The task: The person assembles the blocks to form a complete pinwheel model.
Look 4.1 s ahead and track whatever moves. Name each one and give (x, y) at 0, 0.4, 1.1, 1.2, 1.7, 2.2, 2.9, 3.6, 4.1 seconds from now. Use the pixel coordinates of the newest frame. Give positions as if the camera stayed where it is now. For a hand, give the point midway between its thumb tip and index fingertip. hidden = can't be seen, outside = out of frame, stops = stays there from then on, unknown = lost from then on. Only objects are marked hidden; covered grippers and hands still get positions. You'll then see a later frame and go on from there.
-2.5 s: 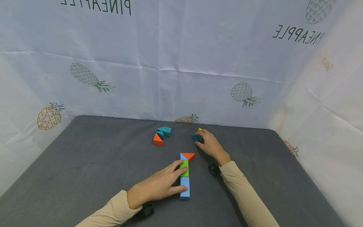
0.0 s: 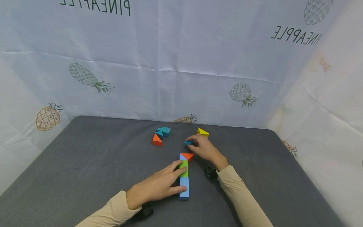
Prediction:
small blue triangular block: (189, 143) (187, 144) (188, 145) (188, 145) (186, 147) (184, 149) stops
right hand: (187, 145) (186, 146) (189, 143) (189, 144) (186, 146) (184, 148) (181, 150) (183, 148) (184, 147)

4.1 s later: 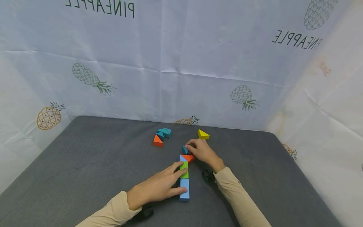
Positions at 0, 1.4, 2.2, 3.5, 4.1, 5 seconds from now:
right hand: (185, 149) (184, 151) (181, 155) (182, 151) (186, 148) (195, 140)

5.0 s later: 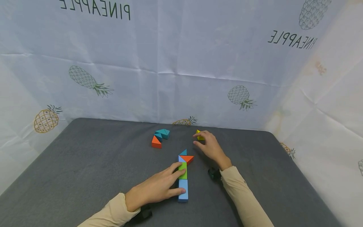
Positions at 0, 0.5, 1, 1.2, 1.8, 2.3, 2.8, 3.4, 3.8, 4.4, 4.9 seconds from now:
yellow triangular block: (200, 135) (201, 135) (201, 135) (201, 135) (199, 136) (194, 137) (189, 140) (186, 143) (184, 144) (182, 147) (181, 148)
right hand: (193, 141) (196, 137) (199, 136) (199, 136) (198, 137) (193, 138) (188, 142) (185, 144) (183, 144) (181, 143) (181, 146)

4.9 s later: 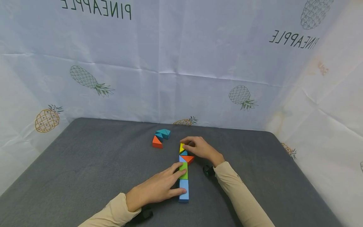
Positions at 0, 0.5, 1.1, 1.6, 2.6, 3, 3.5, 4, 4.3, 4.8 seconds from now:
right hand: (181, 146) (180, 148) (180, 148) (181, 148) (183, 155) stops

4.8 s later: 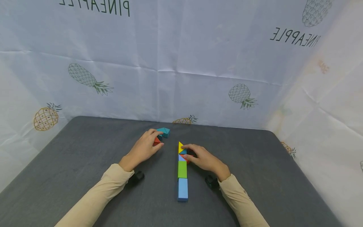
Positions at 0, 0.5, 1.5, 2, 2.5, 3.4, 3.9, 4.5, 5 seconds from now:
small blue triangular block: (159, 137) (159, 137) (159, 135) (161, 135) (163, 136) (168, 143) (170, 146) (172, 151) (174, 151)
left hand: (162, 140) (162, 136) (162, 137) (163, 137) (166, 137) (171, 145) (172, 149) stops

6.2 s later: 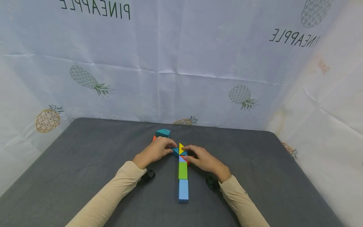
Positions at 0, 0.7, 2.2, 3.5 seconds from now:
orange triangular block: (155, 138) (155, 138) (157, 143) (161, 148)
left hand: (174, 151) (174, 149) (158, 144) (160, 151)

